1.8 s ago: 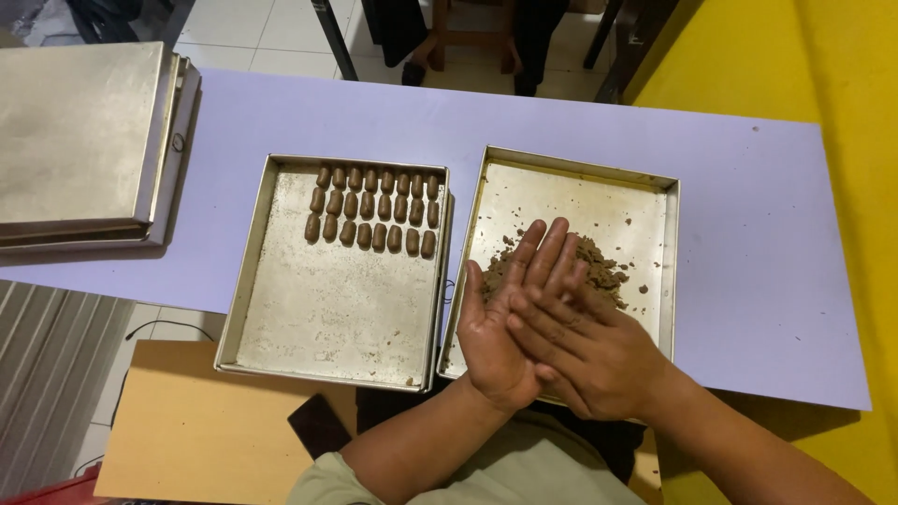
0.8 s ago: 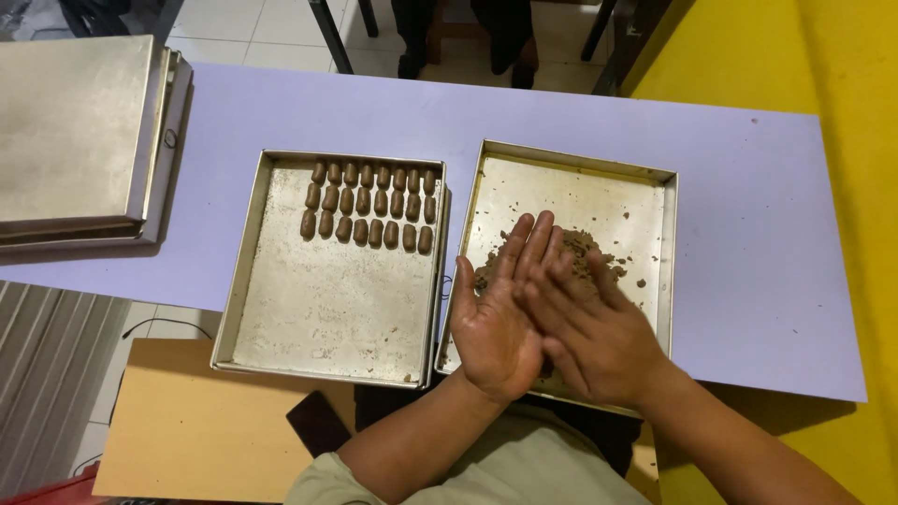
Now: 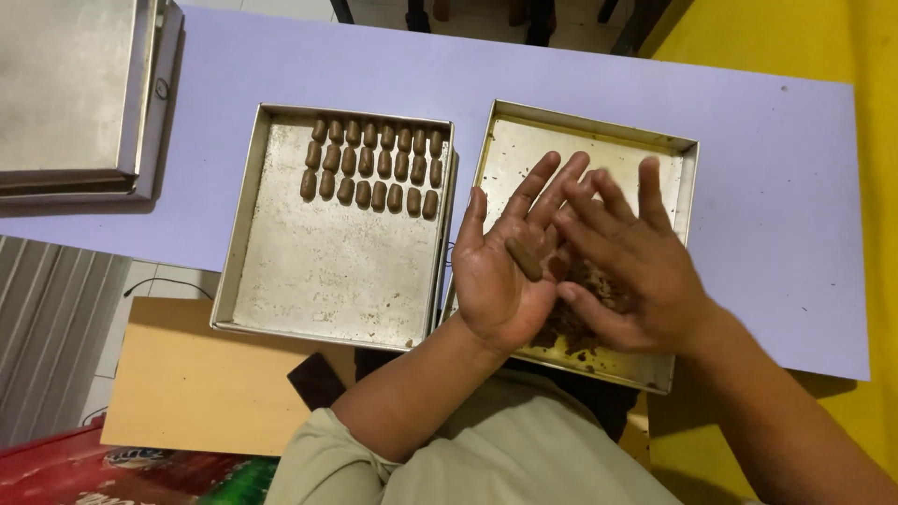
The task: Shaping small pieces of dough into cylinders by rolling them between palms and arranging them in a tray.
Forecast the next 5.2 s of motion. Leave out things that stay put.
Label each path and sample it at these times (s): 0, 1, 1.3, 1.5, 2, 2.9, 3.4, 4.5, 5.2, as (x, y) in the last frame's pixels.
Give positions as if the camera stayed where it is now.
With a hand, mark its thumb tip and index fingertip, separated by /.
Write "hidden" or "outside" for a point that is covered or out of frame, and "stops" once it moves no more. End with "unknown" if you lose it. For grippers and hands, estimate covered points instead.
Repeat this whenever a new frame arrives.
brown dough cylinder: (523, 258) (549, 266) hidden hidden hidden (541, 298) (537, 300) (572, 282) (388, 234)
left hand: (477, 184)/(557, 154) (505, 186)/(592, 173) (479, 183)/(568, 157) (478, 180)/(567, 152) (468, 190)/(556, 159) (517, 209)/(597, 210) (512, 212)/(593, 209) (565, 290)/(571, 267) (307, 218)/(299, 214)
right hand: (558, 285)/(556, 222) (550, 289)/(532, 234) (544, 313)/(531, 231) (533, 340)/(515, 255) (538, 313)/(526, 240) (539, 315)/(532, 267) (535, 313)/(525, 273) (565, 297)/(573, 256) (605, 279)/(610, 249)

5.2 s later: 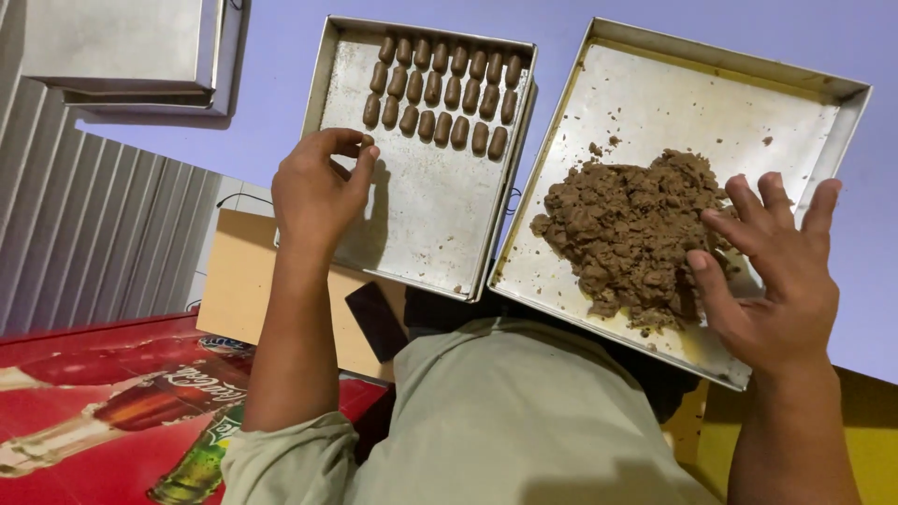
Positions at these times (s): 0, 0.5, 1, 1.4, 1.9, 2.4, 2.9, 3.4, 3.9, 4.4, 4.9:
brown dough cylinder: (454, 176) (364, 141) stops
left hand: (370, 150)/(364, 145) (364, 158)/(353, 136) (503, 205)/(501, 197) (676, 280)/(673, 269) (670, 280)/(667, 266) (671, 278)/(671, 272) (667, 276)/(675, 268) (669, 273)/(675, 266) (720, 241)/(725, 231) (702, 227)/(706, 222) (689, 224)/(694, 223)
right hand: (697, 255)/(713, 220) (693, 251)/(707, 221) (657, 277)/(673, 227) (664, 290)/(665, 244) (688, 265)/(674, 238) (722, 169)/(724, 152) (699, 165)/(695, 153) (711, 186)/(709, 163) (683, 164)/(681, 142) (697, 168)/(687, 151) (704, 177)/(703, 156)

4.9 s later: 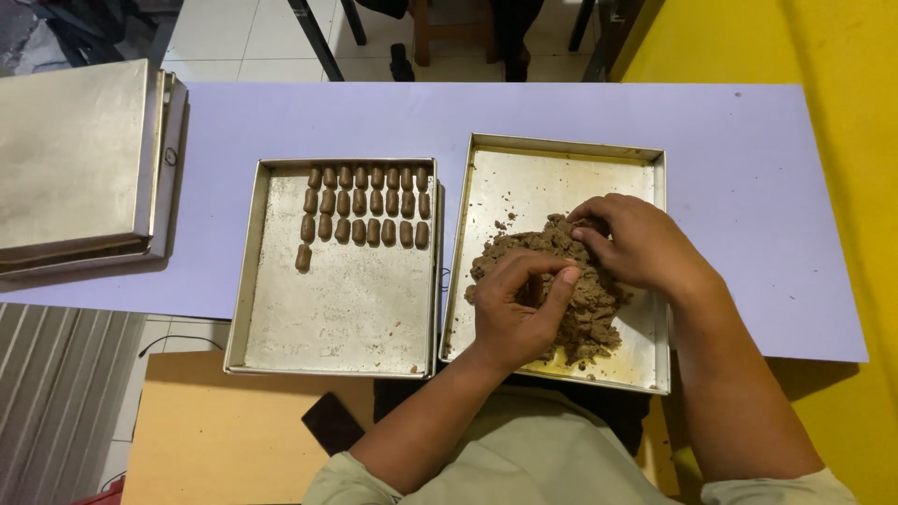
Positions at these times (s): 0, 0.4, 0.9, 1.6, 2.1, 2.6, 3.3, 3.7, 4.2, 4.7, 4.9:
small brown dough piece: hidden hidden hidden (577, 206) (583, 200) (578, 213) (570, 237) (565, 246) (551, 247) (550, 257) (544, 257)
left hand: (569, 264)/(572, 263) (570, 265)/(571, 262) (548, 260)/(525, 233) (542, 265)/(523, 242) (540, 266)/(521, 246) (538, 262)/(530, 252) (578, 269)/(567, 237) (556, 259)/(555, 229) (539, 252)/(546, 237) (562, 261)/(549, 238) (556, 259)/(549, 239)
right hand: (580, 230)/(575, 216) (590, 203)/(580, 209) (572, 215)/(563, 229) (621, 221)/(617, 207) (576, 208)/(573, 191) (580, 198)/(577, 193) (566, 244)/(571, 226) (572, 249)/(574, 237) (588, 230)/(577, 225) (564, 259)/(567, 247) (564, 257)/(563, 251)

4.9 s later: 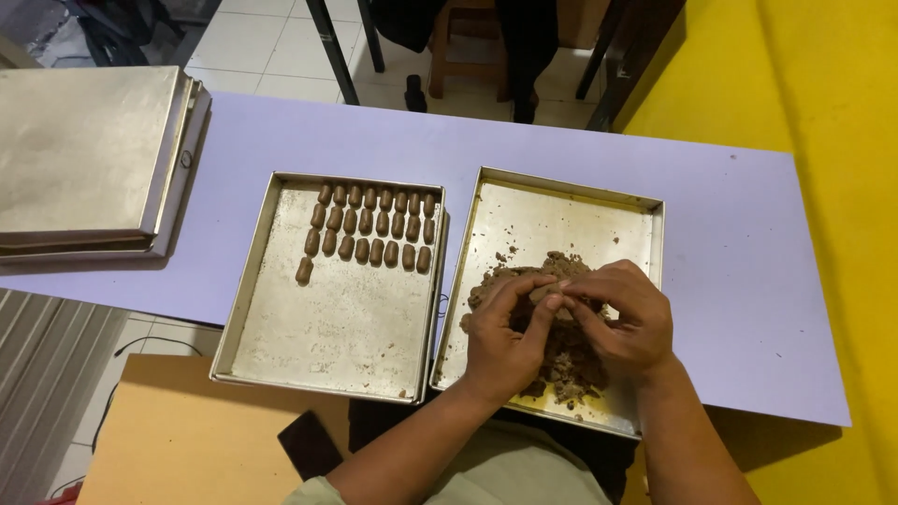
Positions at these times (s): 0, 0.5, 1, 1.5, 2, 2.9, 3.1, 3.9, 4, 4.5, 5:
left hand: (556, 296)/(551, 277) (555, 298)/(548, 268) (555, 300)/(555, 273) (564, 308)/(548, 288) (557, 313)/(553, 282) (562, 304)/(553, 282) (568, 321)/(569, 313) (522, 377)/(527, 333) (523, 370)/(542, 332) (502, 359)/(554, 317) (460, 280)/(499, 226)
right hand: (563, 295)/(562, 289) (560, 291)/(564, 262) (568, 289)/(570, 276) (554, 307)/(559, 286) (582, 285)/(587, 262) (577, 318)/(571, 272) (588, 313)/(565, 240) (566, 396)/(512, 280) (528, 359)/(500, 254) (498, 398)/(467, 313) (511, 377)/(507, 300)

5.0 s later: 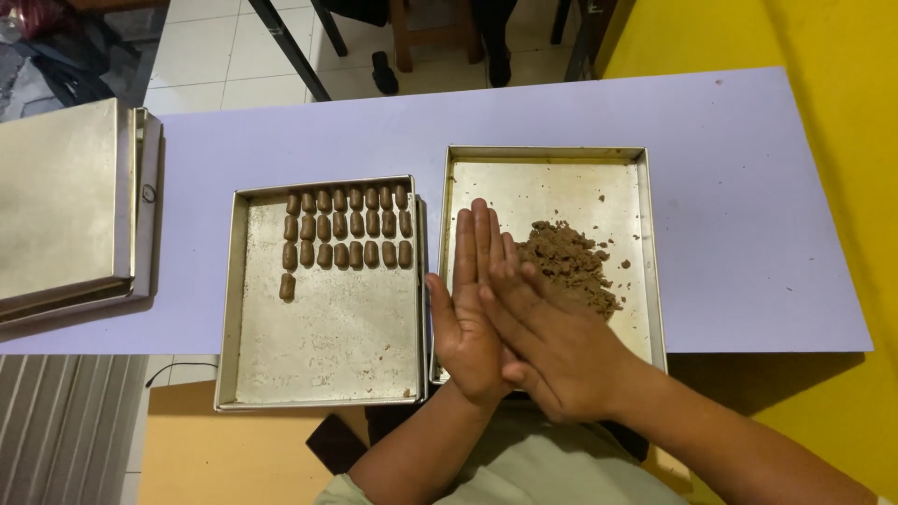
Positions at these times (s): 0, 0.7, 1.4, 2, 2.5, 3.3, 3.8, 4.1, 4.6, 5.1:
left hand: (433, 281)/(467, 214) (552, 291)/(562, 252) (546, 264)/(539, 244) (527, 255)/(530, 212) (436, 247)/(487, 190) (446, 245)/(497, 206) (459, 266)/(530, 229) (488, 284)/(548, 219) (483, 251)/(497, 219) (452, 250)/(500, 204)
right hand: (504, 370)/(486, 291) (554, 250)/(541, 186) (557, 259)/(556, 256) (539, 260)/(537, 243) (519, 321)/(489, 290) (532, 335)/(495, 298) (478, 334)/(431, 267) (472, 370)/(417, 295) (513, 319)/(481, 258) (526, 333)/(491, 292)

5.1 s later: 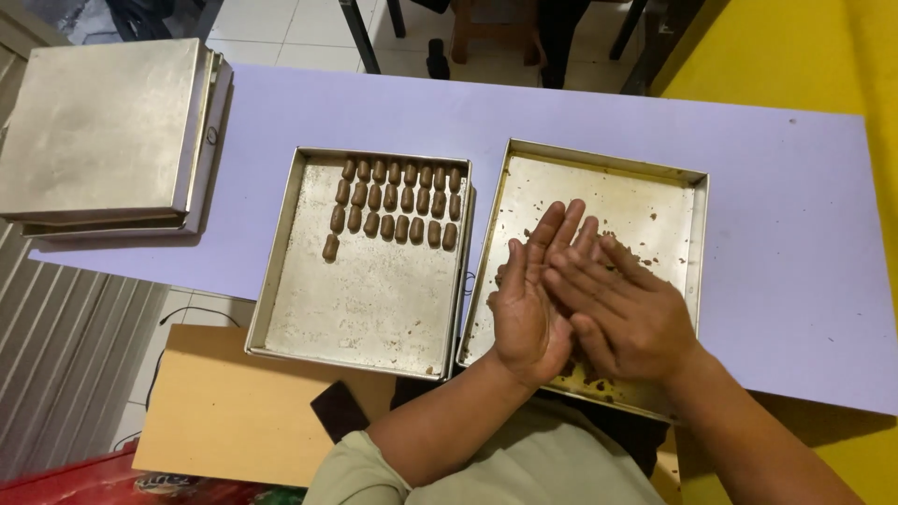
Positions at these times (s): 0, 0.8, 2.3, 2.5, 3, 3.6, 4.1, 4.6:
left hand: (508, 235)/(563, 199) (501, 234)/(573, 192) (493, 249)/(547, 210) (498, 248)/(555, 211) (490, 236)/(550, 203) (499, 223)/(570, 197) (529, 231)/(615, 225) (535, 238)/(613, 231)
right hand: (572, 327)/(542, 282) (577, 323)/(559, 273) (579, 310)/(558, 260) (571, 325)/(546, 278) (574, 338)/(541, 296) (550, 349)/(526, 310) (572, 335)/(546, 283) (567, 334)/(560, 295)

